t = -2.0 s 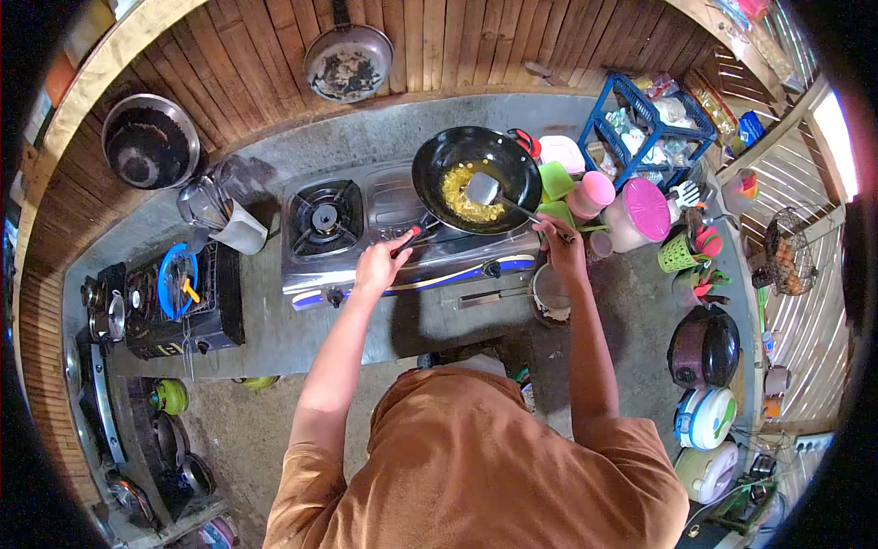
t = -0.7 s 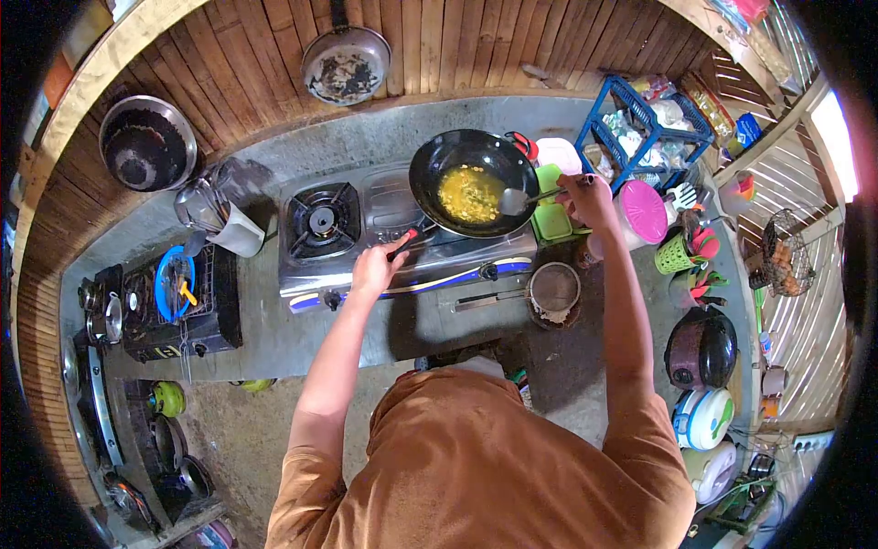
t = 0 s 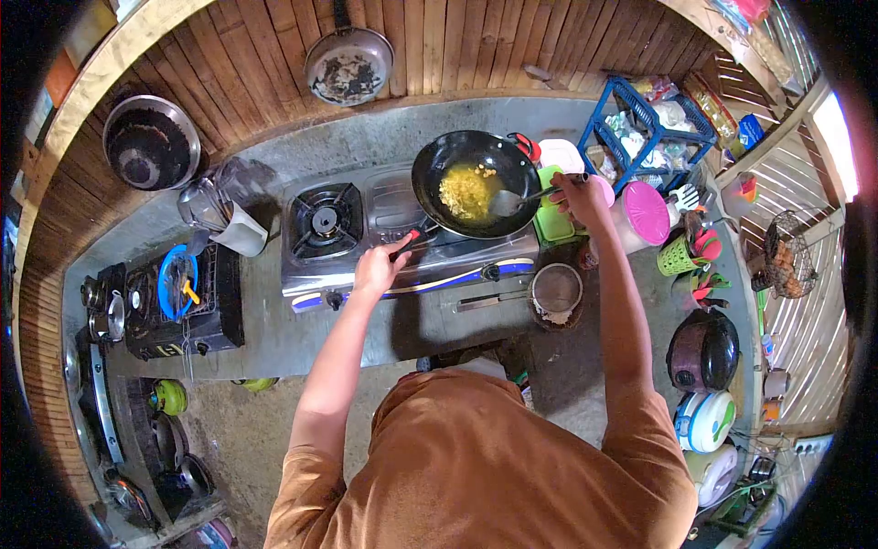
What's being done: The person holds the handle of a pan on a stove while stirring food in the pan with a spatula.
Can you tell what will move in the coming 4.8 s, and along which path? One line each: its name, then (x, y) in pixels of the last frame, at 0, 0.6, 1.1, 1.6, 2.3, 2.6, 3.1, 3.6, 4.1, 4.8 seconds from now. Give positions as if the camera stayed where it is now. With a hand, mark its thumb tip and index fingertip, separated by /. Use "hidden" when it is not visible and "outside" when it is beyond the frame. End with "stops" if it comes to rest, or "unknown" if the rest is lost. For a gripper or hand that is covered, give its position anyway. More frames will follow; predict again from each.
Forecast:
metal spatula with dark handle: (535, 195) (521, 189) (511, 197) (545, 201) (545, 193) (526, 188) (538, 197) (508, 192) (539, 200) (535, 200)
right hand: (556, 175)/(553, 181) (546, 176)/(542, 182) (540, 187)/(530, 187) (565, 175)/(561, 186) (566, 174)/(564, 188) (544, 177)/(540, 184) (563, 178)/(557, 188) (533, 172)/(528, 184) (550, 173)/(549, 190) (556, 172)/(556, 187)

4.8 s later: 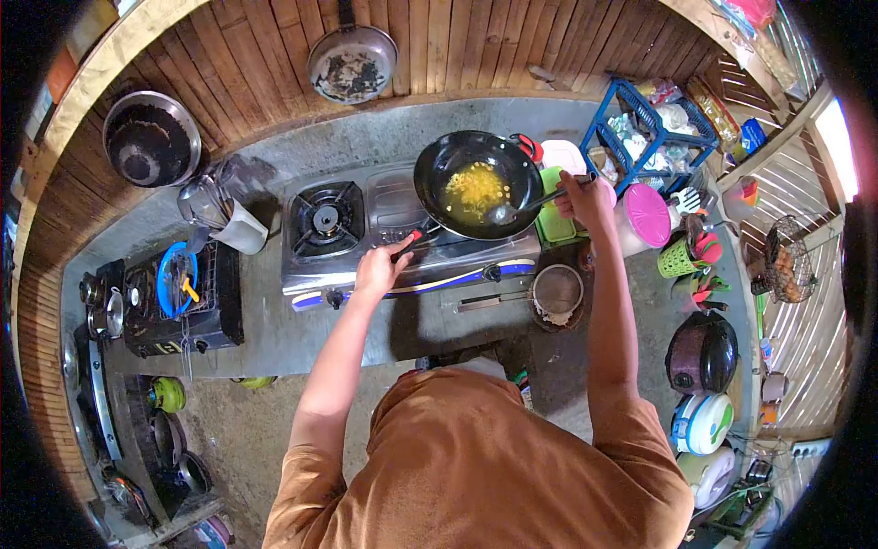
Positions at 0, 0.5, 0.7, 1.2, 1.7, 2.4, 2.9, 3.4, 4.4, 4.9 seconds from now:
metal spatula with dark handle: (538, 202) (507, 192) (530, 192) (520, 199) (543, 201) (538, 194) (518, 201) (523, 200) (517, 211) (538, 188)
right hand: (559, 174)/(559, 189) (531, 173)/(528, 184) (555, 166)/(551, 181) (539, 175)/(537, 188) (567, 167)/(564, 187) (559, 179)/(557, 192) (542, 200)/(540, 202) (536, 215)/(538, 210) (537, 228)/(538, 219) (553, 214)/(554, 204)

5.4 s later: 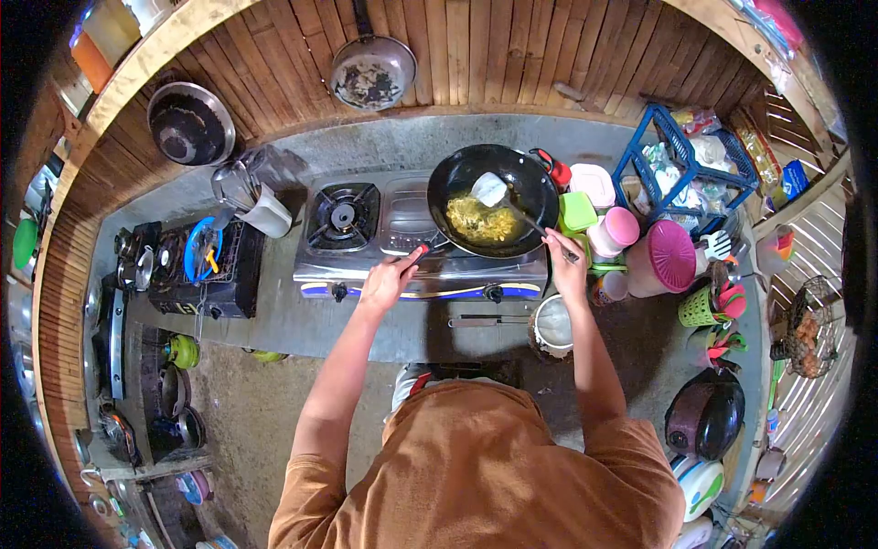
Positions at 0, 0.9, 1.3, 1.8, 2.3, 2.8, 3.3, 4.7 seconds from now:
metal spatula with dark handle: (523, 217) (523, 224) (531, 211) (536, 214) (526, 240) (540, 217) (534, 214) (521, 237)
right hand: (549, 239)/(546, 231) (548, 248)/(549, 240) (546, 233)/(549, 224) (558, 243)/(559, 235) (552, 260)/(550, 254) (554, 240)/(556, 230) (552, 240)/(553, 232) (545, 260)/(545, 252)

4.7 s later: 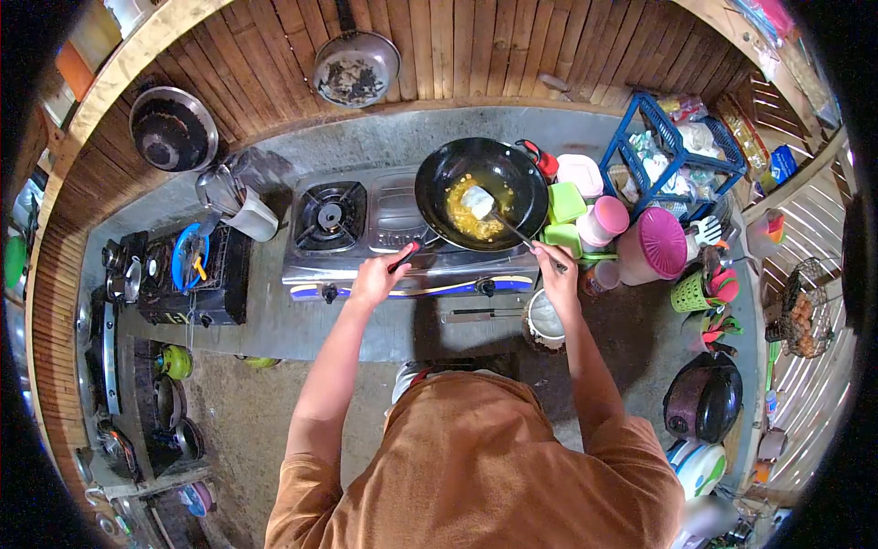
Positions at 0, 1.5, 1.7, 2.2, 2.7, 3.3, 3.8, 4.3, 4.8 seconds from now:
metal spatula with dark handle: (512, 229) (524, 206) (510, 213) (543, 214) (521, 208) (508, 213) (545, 205) (513, 227) (537, 215)
right hand: (537, 251)/(537, 243) (542, 226)/(542, 219) (537, 229)/(534, 225) (565, 237)/(565, 230) (551, 230)/(547, 224) (535, 223)/(531, 218) (564, 229)/(564, 223) (542, 245)/(538, 240) (551, 244)/(554, 235)

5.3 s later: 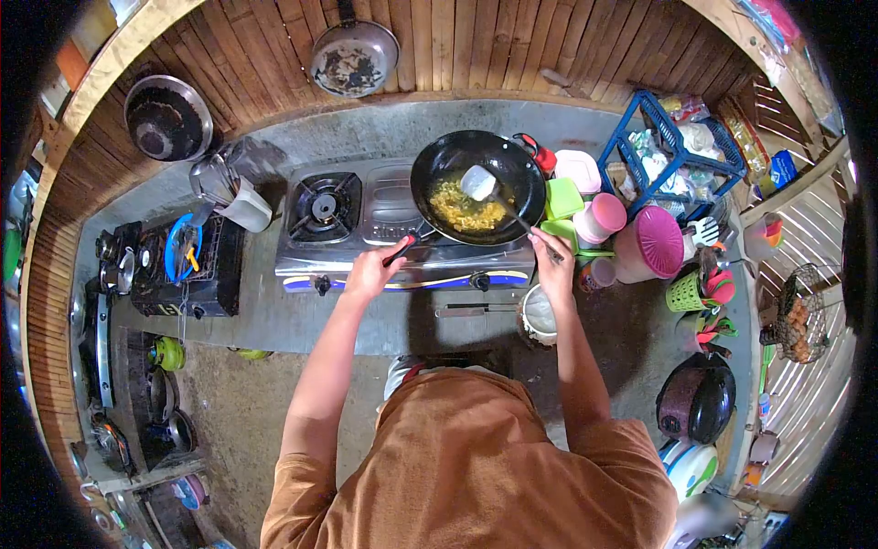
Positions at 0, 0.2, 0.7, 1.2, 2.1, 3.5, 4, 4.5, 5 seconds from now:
metal spatula with dark handle: (512, 213) (532, 197) (505, 206) (536, 218) (527, 205) (531, 205) (507, 205) (535, 225) (532, 198)
right hand: (534, 240)/(535, 231) (546, 228)/(549, 218) (528, 225)/(525, 219) (553, 249)/(556, 238) (543, 228)/(545, 220) (542, 232)/(545, 221) (529, 229)/(530, 220) (558, 245)/(558, 236) (545, 218)/(548, 209)

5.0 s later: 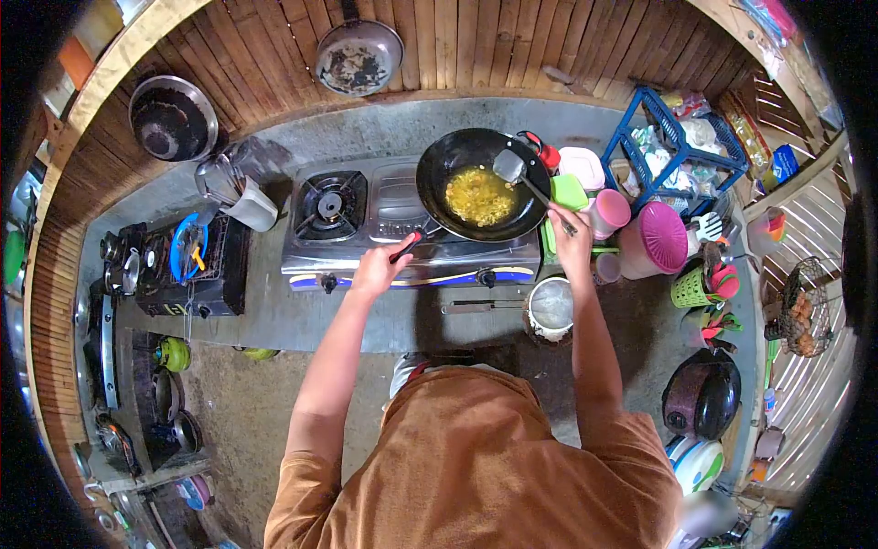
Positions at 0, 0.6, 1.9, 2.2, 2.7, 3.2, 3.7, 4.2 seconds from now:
metal spatula with dark handle: (536, 194) (510, 195) (532, 196) (509, 206) (544, 212) (528, 201) (527, 219) (539, 188)
right hand: (550, 214)/(552, 204) (537, 214)/(536, 207) (547, 219)/(549, 208) (534, 228)/(533, 220) (561, 240)/(563, 228) (550, 232)/(551, 221) (549, 241)/(548, 233) (554, 215)/(556, 205)

